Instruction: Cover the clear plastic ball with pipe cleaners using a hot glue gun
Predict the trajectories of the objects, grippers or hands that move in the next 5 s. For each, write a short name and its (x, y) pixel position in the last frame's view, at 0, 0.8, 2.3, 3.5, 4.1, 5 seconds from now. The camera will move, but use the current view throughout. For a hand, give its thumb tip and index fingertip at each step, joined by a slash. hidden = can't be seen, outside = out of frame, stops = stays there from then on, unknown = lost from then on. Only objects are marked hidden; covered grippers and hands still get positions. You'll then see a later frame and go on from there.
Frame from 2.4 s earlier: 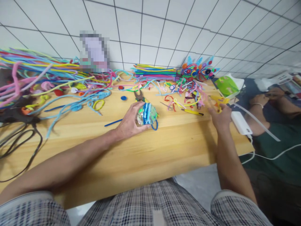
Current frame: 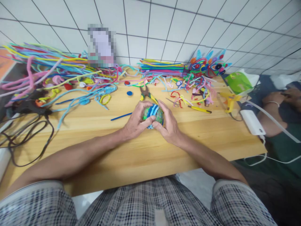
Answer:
left hand: (154, 117)/(153, 106) (154, 117)/(153, 106) (154, 118)/(157, 107) (152, 115)/(156, 109) (152, 111)/(154, 109) (151, 111)/(153, 108)
right hand: (153, 123)/(156, 102) (151, 123)/(155, 108) (151, 123)/(155, 107) (149, 125)/(154, 106) stops

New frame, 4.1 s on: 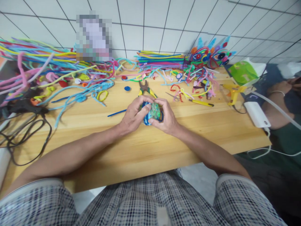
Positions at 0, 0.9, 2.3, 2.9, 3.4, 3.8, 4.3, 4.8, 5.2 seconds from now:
plastic ball wrapped with blue pipe cleaners: (152, 113) (152, 112) (153, 111) (152, 109) (151, 104) stops
yellow hot glue gun: (235, 91) (235, 91) (235, 91) (235, 90) (237, 86) (206, 84) (183, 103) (181, 104) (179, 103)
left hand: (151, 105)/(152, 104) (150, 106)/(152, 103) (152, 112)/(150, 102) (152, 110)/(149, 99) (152, 105)/(149, 94) (153, 110)/(149, 95) (154, 112)/(151, 96) (154, 111)/(151, 95) (154, 111)/(152, 101)
right hand: (147, 122)/(152, 102) (149, 120)/(152, 100) (164, 101)/(167, 88) (232, 100)/(242, 95) (229, 90)/(228, 89) (194, 92)/(198, 97) (175, 112)/(179, 113) (173, 112)/(173, 113) (172, 112)/(173, 113)

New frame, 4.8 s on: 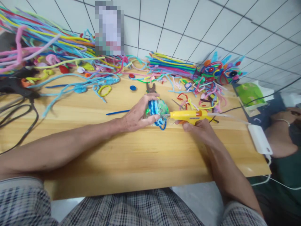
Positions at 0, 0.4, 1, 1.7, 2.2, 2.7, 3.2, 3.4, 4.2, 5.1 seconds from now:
left hand: (159, 118)/(159, 100) (159, 118)/(159, 107) (158, 117)/(159, 105) (158, 118)/(159, 106) (158, 118)/(160, 106) (158, 118)/(159, 106) (155, 115)/(158, 109) (155, 113)/(156, 112) (156, 115)/(158, 106) (158, 112)/(159, 103)

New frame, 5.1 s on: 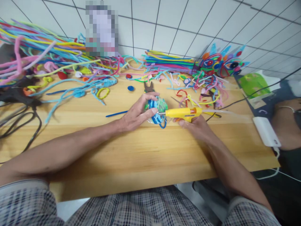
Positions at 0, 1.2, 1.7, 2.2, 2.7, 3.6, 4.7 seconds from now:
plastic ball wrapped with blue pipe cleaners: (157, 110) (155, 113) (154, 114) (154, 115) (153, 115) (153, 111) (151, 98)
yellow hot glue gun: (185, 114) (185, 116) (184, 118) (184, 118) (184, 119) (188, 115) (187, 99)
left hand: (157, 111)/(157, 101) (158, 110)/(160, 101) (156, 111)/(160, 105) (156, 110)/(159, 105) (155, 109)/(159, 105) (159, 106)/(159, 101) (157, 92)/(157, 90)
right hand: (174, 122)/(174, 123) (175, 124)/(174, 125) (172, 126)/(174, 126) (173, 126)/(175, 125) (174, 127)/(175, 125) (178, 122)/(176, 121) (179, 107)/(176, 106)

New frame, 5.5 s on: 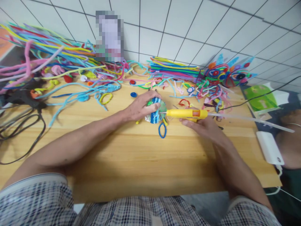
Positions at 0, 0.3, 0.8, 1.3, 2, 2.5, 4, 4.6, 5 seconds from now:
yellow hot glue gun: (188, 114) (188, 114) (187, 116) (186, 116) (186, 116) (186, 116) (254, 119) (264, 121) (264, 121)
right hand: (179, 121)/(180, 120) (179, 122)/(181, 120) (178, 122)/(181, 121) (178, 121)/(180, 120) (177, 121)/(180, 119) (178, 121)/(179, 119) (241, 124)/(245, 125) (235, 105)/(229, 107) (229, 105)/(225, 108)

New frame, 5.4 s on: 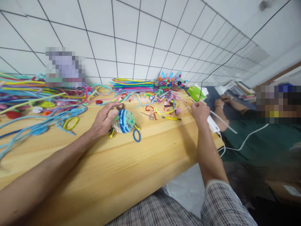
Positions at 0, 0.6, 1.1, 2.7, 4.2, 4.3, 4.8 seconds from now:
pink pipe cleaner: (186, 105) (188, 106) (155, 133) (165, 132) (157, 133) (150, 137) (147, 120)
left hand: (118, 109)/(122, 106) (113, 102)/(115, 97) (153, 145)/(153, 137) (150, 153)/(144, 164) (153, 155)/(148, 164) (152, 153)/(150, 161) (147, 143)/(139, 155)
right hand: (192, 105)/(191, 106) (196, 101)/(196, 104) (155, 133)/(155, 134) (179, 100)/(185, 109) (171, 126)/(172, 129) (160, 143)/(159, 147) (182, 126)/(182, 124)

